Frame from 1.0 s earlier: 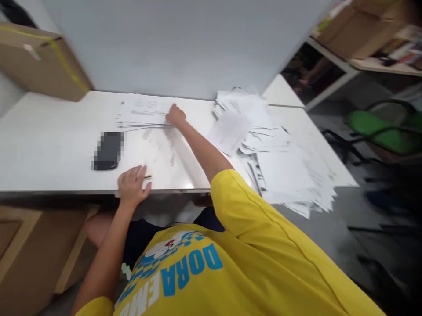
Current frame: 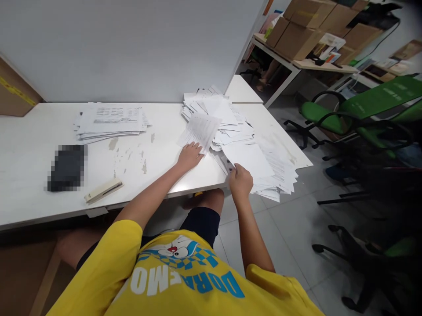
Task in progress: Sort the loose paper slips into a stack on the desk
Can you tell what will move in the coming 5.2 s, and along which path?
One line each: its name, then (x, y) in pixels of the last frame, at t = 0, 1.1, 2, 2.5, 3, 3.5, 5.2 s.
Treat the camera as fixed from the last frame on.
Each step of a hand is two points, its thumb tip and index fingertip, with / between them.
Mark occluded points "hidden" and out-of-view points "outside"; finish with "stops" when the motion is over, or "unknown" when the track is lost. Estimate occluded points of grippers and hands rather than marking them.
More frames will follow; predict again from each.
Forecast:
mostly blank white paper slips: (249, 162) (184, 186) (160, 204) (162, 204) (164, 204) (158, 200) (145, 138)
paper slips with dense printed table: (200, 132) (266, 169) stops
cream stapler: (104, 190) (104, 190) (104, 190) (104, 190) (104, 190) (109, 192) (112, 196)
left hand: (201, 155)/(202, 148) (154, 203)/(170, 194) (129, 225)/(128, 216) (141, 214)/(132, 202) (141, 214)/(129, 201) (115, 199)/(110, 186) (118, 194)/(115, 182)
right hand: (235, 169)/(233, 164) (210, 186)/(210, 178) (186, 198)/(187, 196) (188, 202)/(189, 196) (187, 203)/(188, 195) (180, 200)/(182, 188) (169, 148)/(171, 136)

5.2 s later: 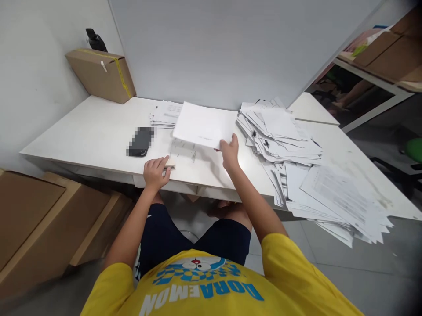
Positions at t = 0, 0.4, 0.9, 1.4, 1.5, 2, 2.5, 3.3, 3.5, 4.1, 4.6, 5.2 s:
mostly blank white paper slips: (204, 126) (181, 117) (174, 116) stops
paper slips with dense printed table: (336, 192) (336, 192) (336, 192) (336, 192) (336, 192) (346, 184) (291, 164) (209, 190) (208, 193) (207, 193) (203, 188) (203, 180)
left hand: (169, 167)/(169, 157) (165, 169)/(165, 159) (164, 168)/(165, 159) (165, 164)/(164, 154) (165, 163)/(164, 153) (166, 163)/(164, 153) (202, 188)/(201, 174) (186, 195)/(193, 193) (187, 197)/(191, 194) (185, 200)/(191, 197) (183, 193)/(188, 195) (165, 176)/(167, 167)
right hand: (221, 140)/(226, 130) (194, 123)/(197, 120) (192, 123)/(194, 120) (233, 143)/(232, 134) (270, 158)/(275, 151) (322, 190)/(322, 182) (286, 186)/(276, 177) (242, 195)/(243, 190) (239, 200)/(242, 201) (237, 208)/(243, 209) (227, 196)/(226, 193) (226, 188)/(225, 185)

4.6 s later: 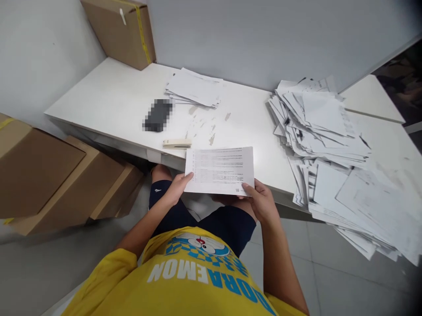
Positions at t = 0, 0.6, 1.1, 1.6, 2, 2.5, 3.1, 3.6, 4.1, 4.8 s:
paper slips with dense printed table: (220, 170) (220, 162) (215, 158) (216, 157) (241, 142) (218, 108) (198, 81) stops
printed paper slips with oval stamp: hidden hidden hidden hidden hidden hidden (317, 100) (314, 101) (313, 98) (308, 106)
left hand: (195, 172)/(199, 176) (179, 153)/(182, 143) (183, 149)/(186, 136) (178, 148)/(187, 138) (177, 149)/(185, 138) (178, 150)/(183, 137) (177, 148)/(181, 136) stops
right hand: (242, 183)/(240, 180) (241, 174)/(241, 171) (237, 170)/(235, 168) (236, 168)/(234, 166) (258, 154)/(258, 152) unknown

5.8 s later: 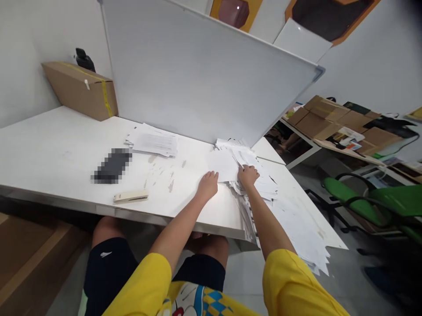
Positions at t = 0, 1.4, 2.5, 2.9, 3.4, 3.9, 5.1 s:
printed paper slips with oval stamp: (222, 165) (184, 210) (179, 213) (184, 225) (182, 236) (181, 235) (176, 218)
left hand: (216, 185)/(219, 177) (157, 218)/(157, 222) (157, 224)/(156, 223) (155, 235)/(159, 226) (155, 249)/(164, 231) (158, 226)/(154, 225) (140, 217)/(137, 207)
right hand: (242, 169)/(244, 167) (207, 228)/(199, 235) (223, 230)/(225, 227) (208, 234)/(208, 231) (209, 234)/(207, 232) (208, 233)/(203, 231) (197, 217)/(196, 212)

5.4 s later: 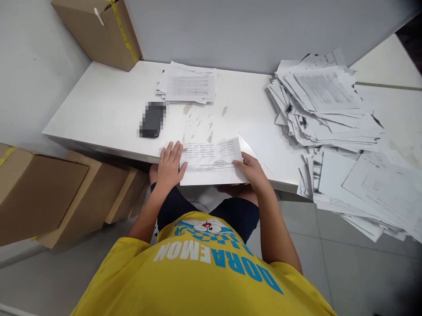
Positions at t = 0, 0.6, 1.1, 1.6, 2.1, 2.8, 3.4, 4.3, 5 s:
printed paper slips with oval stamp: (212, 162) (211, 160) (220, 96) (186, 79) stops
white paper slip with blank back: (270, 158) (270, 158) (270, 158) (270, 158) (270, 158) (250, 146) hidden hidden hidden
paper slip with faint printed form: (380, 186) (380, 186) (380, 186) (380, 186) (396, 180) (308, 158) (230, 160) (226, 162) (225, 169)
left hand: (187, 162)/(183, 145) (186, 162)/(181, 144) (175, 189)/(180, 182) (171, 191)/(176, 188) (225, 186)/(232, 185) (227, 151)/(227, 144) (200, 170)/(212, 169) (206, 171)/(199, 171) (203, 178)/(203, 169)
right hand: (233, 160)/(230, 157) (233, 157)/(228, 152) (244, 109)/(242, 104) (224, 71)/(227, 65) (376, 153)/(389, 155) (299, 182)/(300, 159) (201, 179)/(201, 164) (259, 175)/(255, 180) (251, 183)/(249, 179)

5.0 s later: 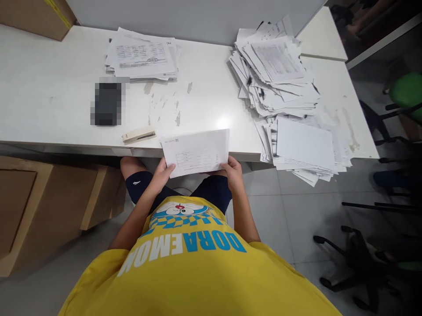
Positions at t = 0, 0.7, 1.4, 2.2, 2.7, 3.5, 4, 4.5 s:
paper slip with faint printed form: (196, 152) (191, 152) (183, 147) (184, 148) (189, 144) (140, 56) (135, 54) (135, 54)
paper slip with gray printed table: (277, 60) (277, 60) (277, 60) (277, 60) (277, 60) (277, 60) (271, 52) (276, 56)
left hand: (176, 165)/(175, 156) (171, 158)/(169, 155) (159, 155)/(155, 146) (154, 148)/(154, 131) (155, 150)/(154, 132) (145, 178)/(149, 175) stops
right hand: (221, 161)/(219, 158) (216, 157)/(215, 154) (207, 148)/(206, 146) (207, 147)/(206, 145) (217, 143)/(215, 138) (171, 53)/(171, 56) (263, 73)/(273, 70) (271, 75)/(275, 80)

